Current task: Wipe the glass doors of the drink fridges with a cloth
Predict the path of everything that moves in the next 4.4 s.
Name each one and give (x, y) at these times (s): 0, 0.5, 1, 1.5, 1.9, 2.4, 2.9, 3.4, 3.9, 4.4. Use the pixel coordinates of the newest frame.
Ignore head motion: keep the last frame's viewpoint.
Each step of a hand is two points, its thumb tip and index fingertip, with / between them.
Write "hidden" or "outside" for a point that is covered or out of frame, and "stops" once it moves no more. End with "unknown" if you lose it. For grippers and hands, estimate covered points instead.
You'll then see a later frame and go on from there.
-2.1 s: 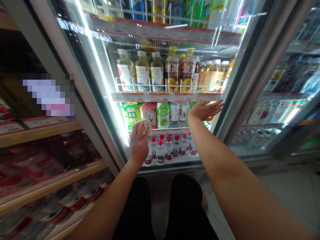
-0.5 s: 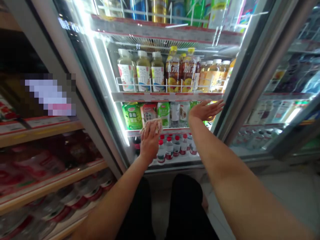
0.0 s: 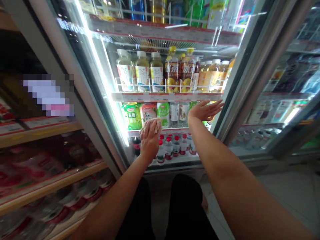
crumpled off-white cloth: (155, 125) (160, 123) (161, 117) (157, 109) (157, 108) (144, 103) (127, 108) (130, 125) (140, 140) (150, 142)
left hand: (156, 135)/(161, 124) (160, 133)/(167, 123) (161, 126)/(168, 117) (160, 120)/(165, 110) (159, 118)/(166, 108) (147, 115)/(152, 106) (133, 121)/(138, 109) (135, 134)/(139, 122) (142, 144)/(146, 140) (150, 148)/(156, 144)

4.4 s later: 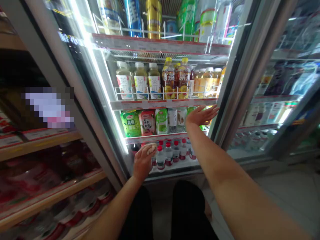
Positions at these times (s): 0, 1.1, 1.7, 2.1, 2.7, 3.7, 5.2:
crumpled off-white cloth: (150, 149) (172, 145) (174, 141) (170, 127) (151, 101) (151, 125) (146, 137)
left hand: (150, 155)/(156, 150) (169, 154)/(176, 147) (174, 148)/(181, 141) (167, 134)/(175, 127) (150, 111)/(157, 102) (150, 134)/(157, 127) (145, 145)/(151, 136)

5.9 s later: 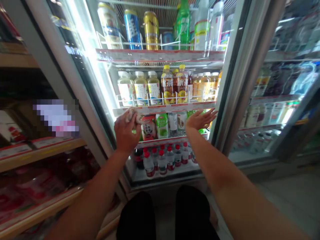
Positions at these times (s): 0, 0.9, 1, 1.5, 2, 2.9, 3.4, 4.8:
crumpled off-white cloth: (134, 116) (122, 105) (122, 105) (142, 139) (147, 157) (136, 160) (131, 150) (147, 118)
left hand: (139, 123)/(137, 113) (126, 116)/(130, 104) (126, 118)/(130, 106) (142, 146)/(148, 138) (148, 162)/(153, 155) (139, 164)/(140, 162) (134, 153)/(133, 151) (151, 129)/(137, 112)
right hand: (202, 111)/(214, 109) (202, 111)/(214, 109) (202, 111)/(214, 109) (203, 111)/(214, 108) (203, 111)/(214, 108) (203, 111)/(214, 108) (203, 111)/(214, 109) (146, 120)/(146, 103)

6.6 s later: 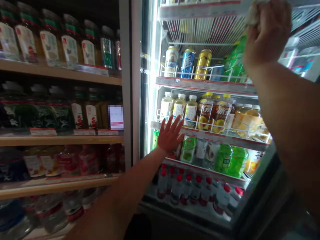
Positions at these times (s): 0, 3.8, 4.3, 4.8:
left hand: (183, 134)/(184, 120) (173, 60)/(173, 46) (169, 60)/(172, 43) (172, 65)/(173, 49)

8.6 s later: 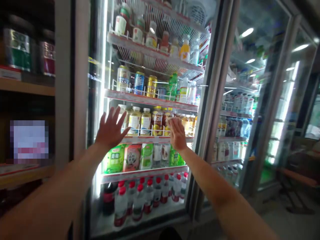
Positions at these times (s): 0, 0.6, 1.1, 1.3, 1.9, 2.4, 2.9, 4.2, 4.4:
crumpled off-white cloth: (173, 122) (183, 120) (180, 129) (157, 140) (167, 130) (168, 129) (171, 130) (162, 133) (190, 143)
left hand: (130, 127)/(126, 110) (126, 154)/(126, 134) (121, 166)/(125, 144) (121, 166)/(125, 144) (121, 168)/(125, 146) stops
right hand: (174, 129)/(171, 119) (181, 134)/(180, 122) (177, 139)/(179, 128) (165, 145)/(158, 136) (171, 140)/(166, 130) (169, 137)/(166, 127) (168, 142)/(169, 131) (166, 144)/(161, 134) (189, 148)/(192, 139)

